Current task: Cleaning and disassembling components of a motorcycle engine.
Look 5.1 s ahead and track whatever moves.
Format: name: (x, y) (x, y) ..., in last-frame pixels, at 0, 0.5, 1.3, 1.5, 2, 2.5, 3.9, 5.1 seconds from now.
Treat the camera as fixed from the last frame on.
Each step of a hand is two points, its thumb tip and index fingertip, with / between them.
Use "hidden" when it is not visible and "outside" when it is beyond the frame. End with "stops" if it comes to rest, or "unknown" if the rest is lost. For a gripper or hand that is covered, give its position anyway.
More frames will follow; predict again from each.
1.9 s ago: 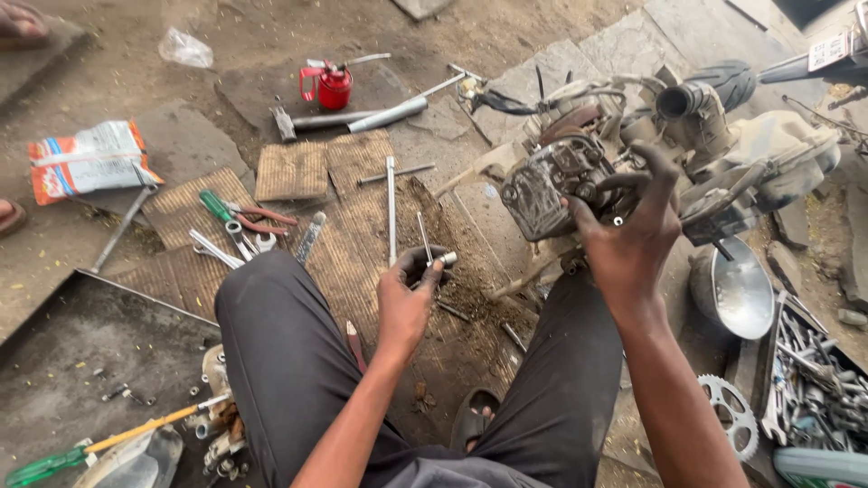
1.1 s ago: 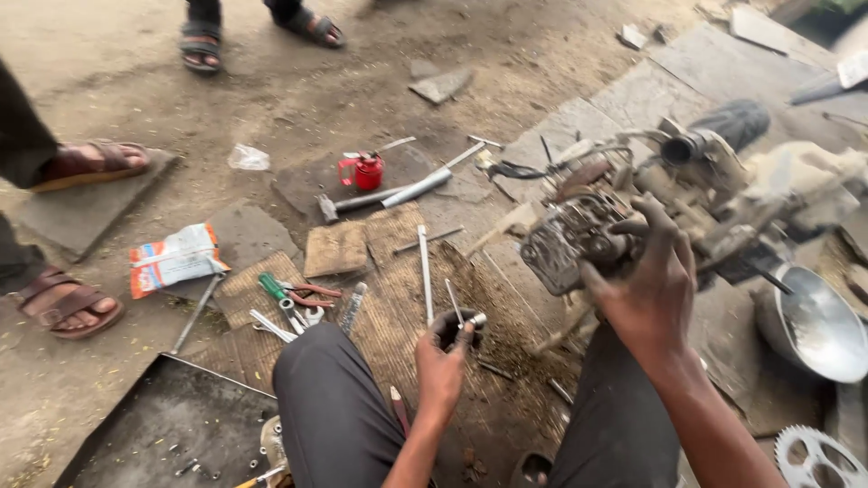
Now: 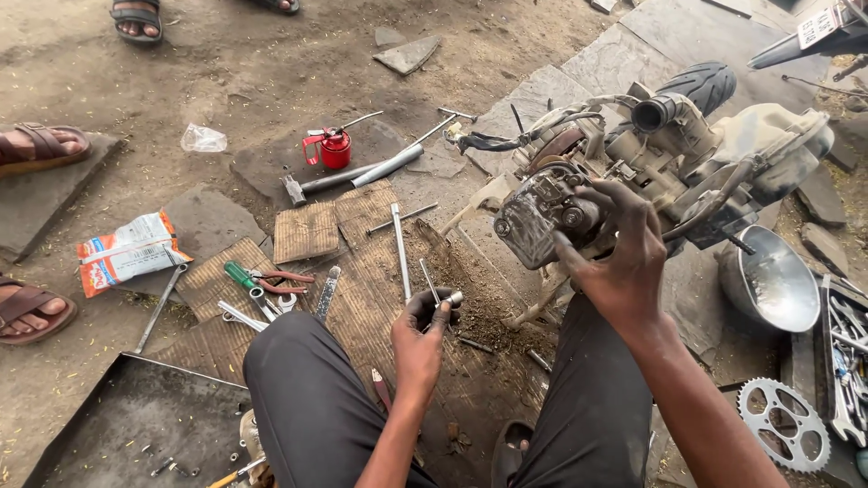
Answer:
small T-handle socket wrench: (441, 300) (441, 301) (439, 300) (438, 300) (431, 295) (336, 326) (480, 235) (472, 246)
valve cover bolt: (572, 216) (571, 214) (572, 213) (564, 211) (506, 232) hidden hidden hidden
left hand: (447, 308)/(449, 294) (448, 307)/(449, 294) (446, 305)/(447, 292) (445, 305)/(445, 293) (437, 295)/(440, 285) (338, 335)/(335, 322) (450, 233)/(475, 218) (457, 246)/(474, 238)
right hand: (559, 225)/(599, 183) (563, 224)/(606, 182) (567, 223)/(603, 184) (562, 220)/(599, 179) (511, 241)/(566, 201) (315, 293)/(334, 266) (411, 317)/(411, 306) (445, 296)/(448, 284)

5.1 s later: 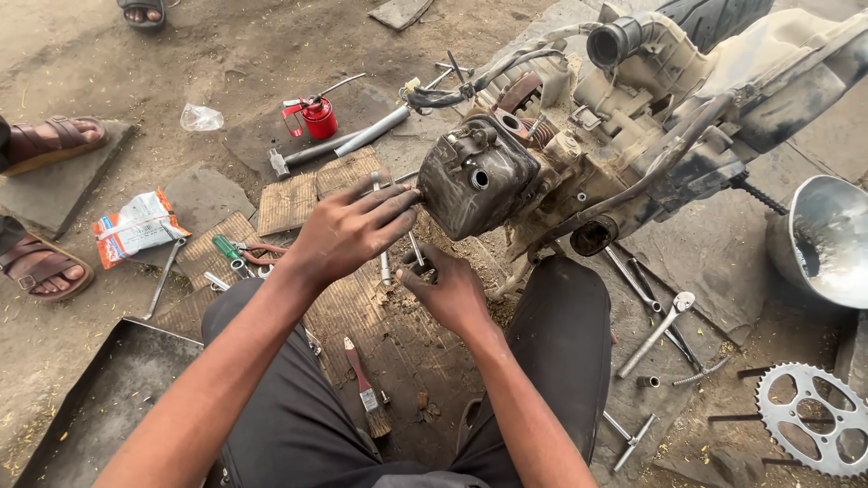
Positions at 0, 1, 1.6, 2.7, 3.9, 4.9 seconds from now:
small T-handle socket wrench: (408, 224) (395, 200) (403, 198) (402, 211) (408, 208) (415, 211)
left hand: (391, 224)/(409, 215) (405, 186)/(389, 155) (397, 204)/(404, 184) (406, 219)/(412, 190) (409, 209)/(402, 203) (393, 225)/(412, 197)
right hand: (400, 275)/(411, 261) (394, 251)/(388, 242) (394, 254)/(388, 246) (421, 238)/(405, 240) (421, 241)/(405, 255) (440, 238)/(422, 245)

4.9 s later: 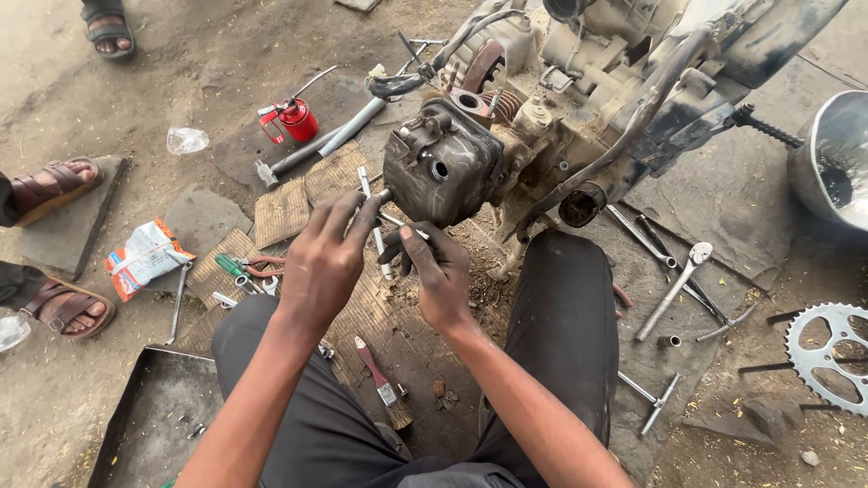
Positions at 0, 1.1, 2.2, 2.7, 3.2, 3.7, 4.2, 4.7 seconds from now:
left hand: (358, 226)/(371, 195) (362, 211)/(362, 194) (364, 201)/(363, 192) (361, 189)/(355, 190) (384, 219)/(387, 179) (387, 210)/(386, 185) (387, 186)/(383, 222) (361, 225)/(373, 197)
right hand: (411, 232)/(396, 241) (398, 229)/(383, 233) (407, 223)/(383, 246) (392, 222)/(376, 243) (409, 215)/(394, 221) (399, 225)/(398, 226) (382, 248)/(370, 269) (411, 220)/(404, 256)

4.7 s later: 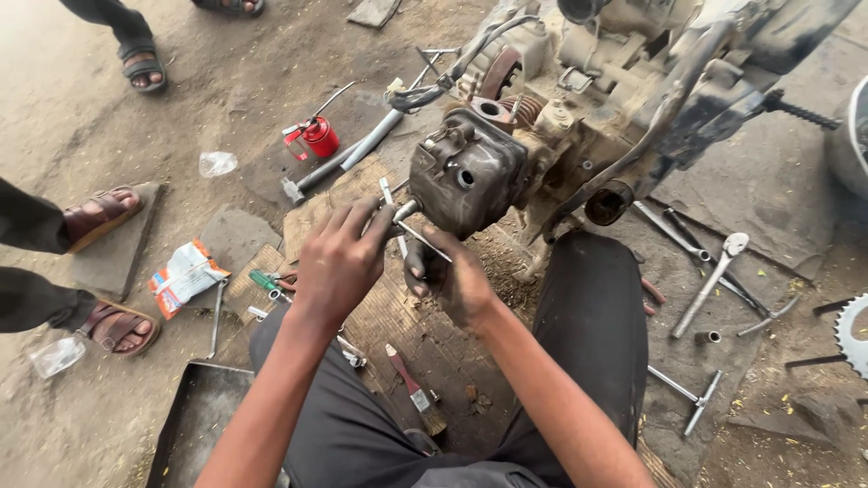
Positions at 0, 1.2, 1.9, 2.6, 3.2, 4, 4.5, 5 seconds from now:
small T-handle socket wrench: (399, 218) (401, 218) (401, 279) (401, 325) stops
left hand: (378, 234)/(388, 206) (384, 235)/(395, 200) (398, 280)/(389, 276) (414, 228)/(396, 208) (407, 199)/(395, 203) (410, 199)/(397, 202) (411, 197)/(398, 204) (414, 202)/(391, 196)
right hand: (426, 226)/(421, 262) (424, 234)/(420, 249) (430, 233)/(424, 240) (429, 250)/(434, 243) (429, 244)/(434, 240) stops

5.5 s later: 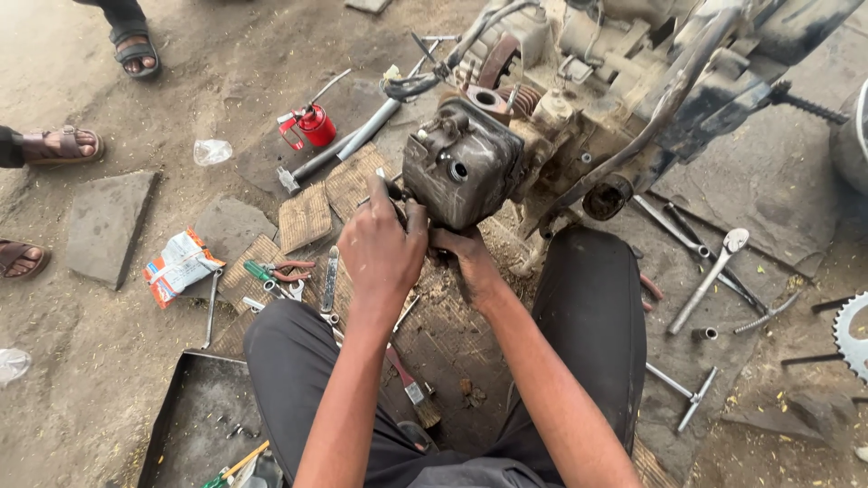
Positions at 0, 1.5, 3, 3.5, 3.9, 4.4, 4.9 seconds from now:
metal engine valve cover: (460, 168) (460, 168) (460, 168) (445, 166) (421, 194) (297, 303) (240, 319)
left hand: (410, 196)/(382, 189) (403, 196)/(381, 188) (277, 273)/(268, 279) (289, 423)/(267, 433) (239, 390)/(223, 392) (307, 361)/(262, 316) (328, 351)/(273, 316)
right hand: (429, 236)/(428, 242) (425, 239)/(428, 242) (421, 231)/(420, 234) (467, 206)/(402, 190) (450, 231)/(397, 221) (387, 317)/(370, 288) (348, 343)/(336, 292)

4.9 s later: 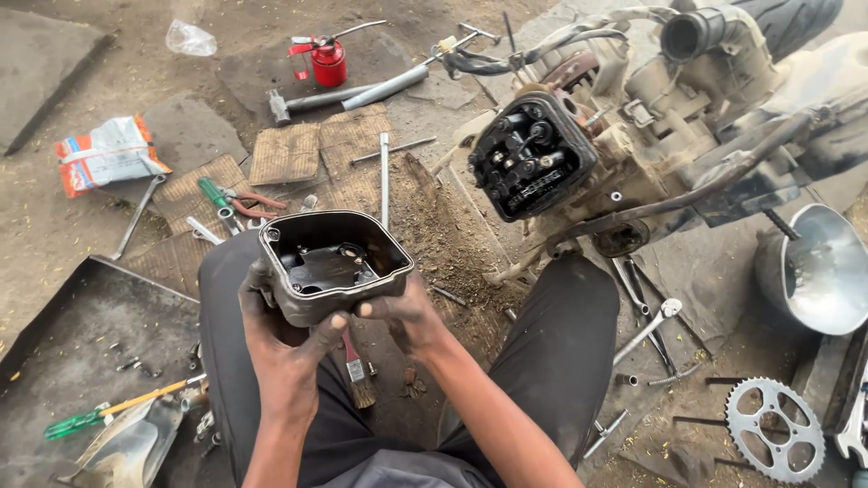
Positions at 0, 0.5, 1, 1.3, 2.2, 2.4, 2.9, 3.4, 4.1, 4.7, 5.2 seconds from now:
metal engine valve cover: (334, 263) (174, 300) (34, 376) (112, 359) stops
left hand: (347, 320)/(276, 260) (225, 356)/(132, 315) (97, 362)/(39, 381) (94, 374)/(43, 361) unknown
right hand: (363, 316)/(348, 254) (379, 302)/(365, 220) (393, 238)/(394, 213) (434, 227)/(438, 201) (606, 136)/(623, 117) (601, 137)/(614, 119) (602, 131)/(621, 120) (586, 125)/(595, 114) (608, 143)/(621, 125) (599, 143)/(614, 132) (595, 144)/(605, 136)

